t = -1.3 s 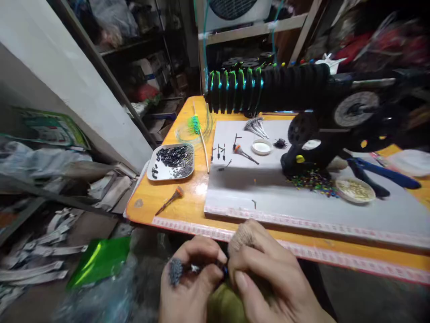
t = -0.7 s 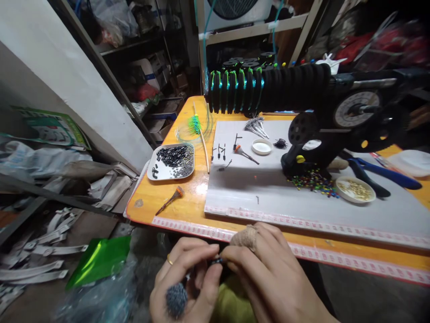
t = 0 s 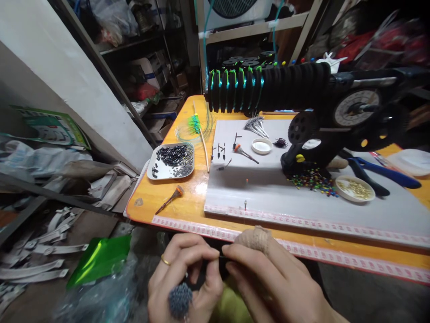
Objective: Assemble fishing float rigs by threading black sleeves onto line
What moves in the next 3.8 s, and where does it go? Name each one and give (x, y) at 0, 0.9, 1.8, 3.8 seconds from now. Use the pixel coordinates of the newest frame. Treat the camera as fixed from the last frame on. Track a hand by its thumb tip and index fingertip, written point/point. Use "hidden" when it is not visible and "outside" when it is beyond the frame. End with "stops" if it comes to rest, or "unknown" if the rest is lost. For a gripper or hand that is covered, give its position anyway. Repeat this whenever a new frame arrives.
bundle of grey rubber stoppers on wires: (180, 301) (169, 271) (169, 273) (168, 277)
small black cylindrical sleeve: (221, 255) (220, 267) (222, 269) (223, 271)
thin fishing line with small black connector: (245, 205) (256, 206) (256, 207) (262, 208)
left hand: (208, 251)/(219, 258) (221, 261)/(198, 262) (224, 264)/(199, 265) (225, 267)/(199, 267)
right hand: (238, 262)/(223, 257) (247, 257)/(237, 267) (245, 260)/(234, 270) (245, 271)/(235, 266)

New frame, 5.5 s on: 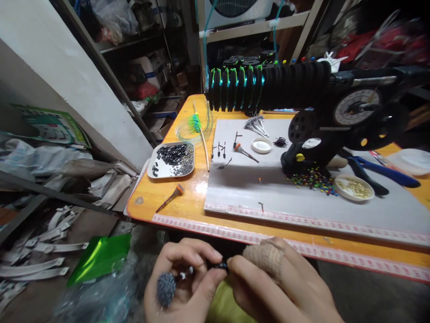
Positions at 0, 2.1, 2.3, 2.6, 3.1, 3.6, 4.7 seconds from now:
bundle of grey rubber stoppers on wires: hidden hidden hidden hidden (172, 293) (184, 249) (197, 248)
small black cylindrical sleeve: (221, 266) (221, 266) (222, 270) (223, 269) (227, 270) (226, 245) (243, 246)
thin fishing line with small black connector: (261, 206) (262, 206) (258, 204) (260, 204) (253, 204) (250, 199) (245, 200)
right hand: (241, 268)/(230, 268) (255, 283)/(229, 259) (259, 283)/(229, 262) (256, 283)/(229, 258) (244, 266)/(227, 264) (247, 250)/(234, 234) (251, 241)/(250, 249)

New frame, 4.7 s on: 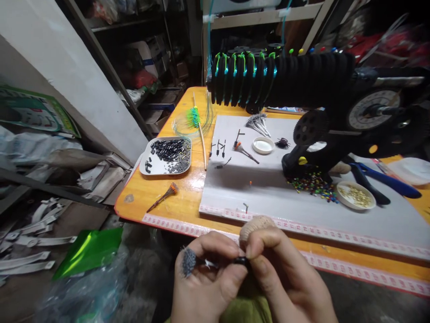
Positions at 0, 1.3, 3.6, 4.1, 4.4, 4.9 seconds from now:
bundle of grey rubber stoppers on wires: (189, 262) (185, 272) hidden (180, 270) (181, 262) (183, 258)

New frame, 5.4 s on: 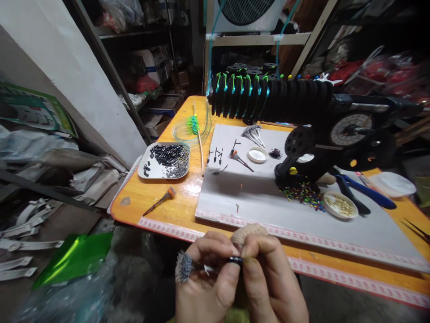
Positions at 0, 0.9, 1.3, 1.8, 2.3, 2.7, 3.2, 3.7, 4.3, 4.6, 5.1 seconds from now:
bundle of grey rubber stoppers on wires: (184, 266) (181, 273) (177, 273) (176, 268) (175, 282) (174, 287) (168, 290) (172, 265) (186, 264) (184, 275) (176, 288)
small black cylindrical sleeve: (235, 260) (235, 260) (229, 257) (228, 258) (229, 259) (233, 260) (226, 255) (232, 251) (240, 247) (231, 250) hidden
thin fishing line with small black connector: (237, 208) (236, 209) (241, 207) (239, 205) (239, 207) (238, 207) (241, 204) (243, 202) (247, 198) (245, 200) (248, 202)
left hand: (240, 259)/(227, 257) (243, 258)/(229, 263) (239, 254)/(226, 258) (239, 253)/(216, 249) (238, 255)/(224, 259) (233, 256)/(231, 262) (212, 250)/(215, 264) (218, 254)/(205, 263) (244, 272)/(221, 219) (244, 261)/(233, 241) (220, 259)/(217, 268)
right hand: (247, 258)/(239, 262) (247, 258)/(238, 267) (245, 257)/(234, 262) (241, 264)/(237, 250) (236, 264)/(228, 254) (240, 260)/(232, 257) (236, 259)/(228, 252) (230, 259)/(214, 256) (251, 241)/(240, 241) (242, 250)/(232, 245) (240, 251)/(227, 252)

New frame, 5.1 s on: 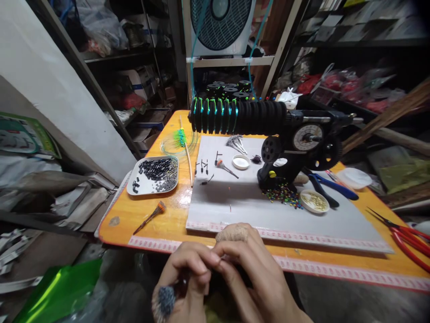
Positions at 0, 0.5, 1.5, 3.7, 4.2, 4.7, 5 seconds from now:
bundle of grey rubber stoppers on wires: (166, 301) (170, 282) (161, 284) hidden hidden hidden (185, 255)
small black cylindrical sleeve: hidden hidden hidden (229, 232) (196, 232) hidden hidden
thin fishing line with small black connector: (230, 209) (239, 216) (227, 209) (233, 208) (231, 204) (229, 200) (229, 197)
left hand: (206, 266)/(205, 276) (206, 265)/(194, 275) (202, 259)/(201, 274) unknown
right hand: (227, 257)/(214, 259) (232, 285)/(219, 277) (222, 263)/(210, 269) (245, 216)/(228, 230) (207, 306)/(190, 278) (218, 266)/(207, 271) (212, 250)/(204, 259)

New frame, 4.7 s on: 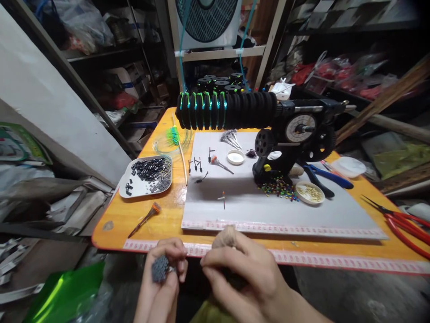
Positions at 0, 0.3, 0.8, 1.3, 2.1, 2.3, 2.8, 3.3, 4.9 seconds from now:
bundle of grey rubber stoppers on wires: hidden (179, 257) (187, 261) (185, 267) (180, 279) (181, 279) (176, 276) (185, 268) hidden
right hand: (212, 266)/(201, 273) (206, 251)/(198, 260) (200, 254)/(192, 262) (207, 260)/(201, 270) (212, 254)/(205, 266) (213, 254)/(206, 266) (207, 264)/(197, 272) (203, 268)/(198, 274) (207, 217)/(205, 218)

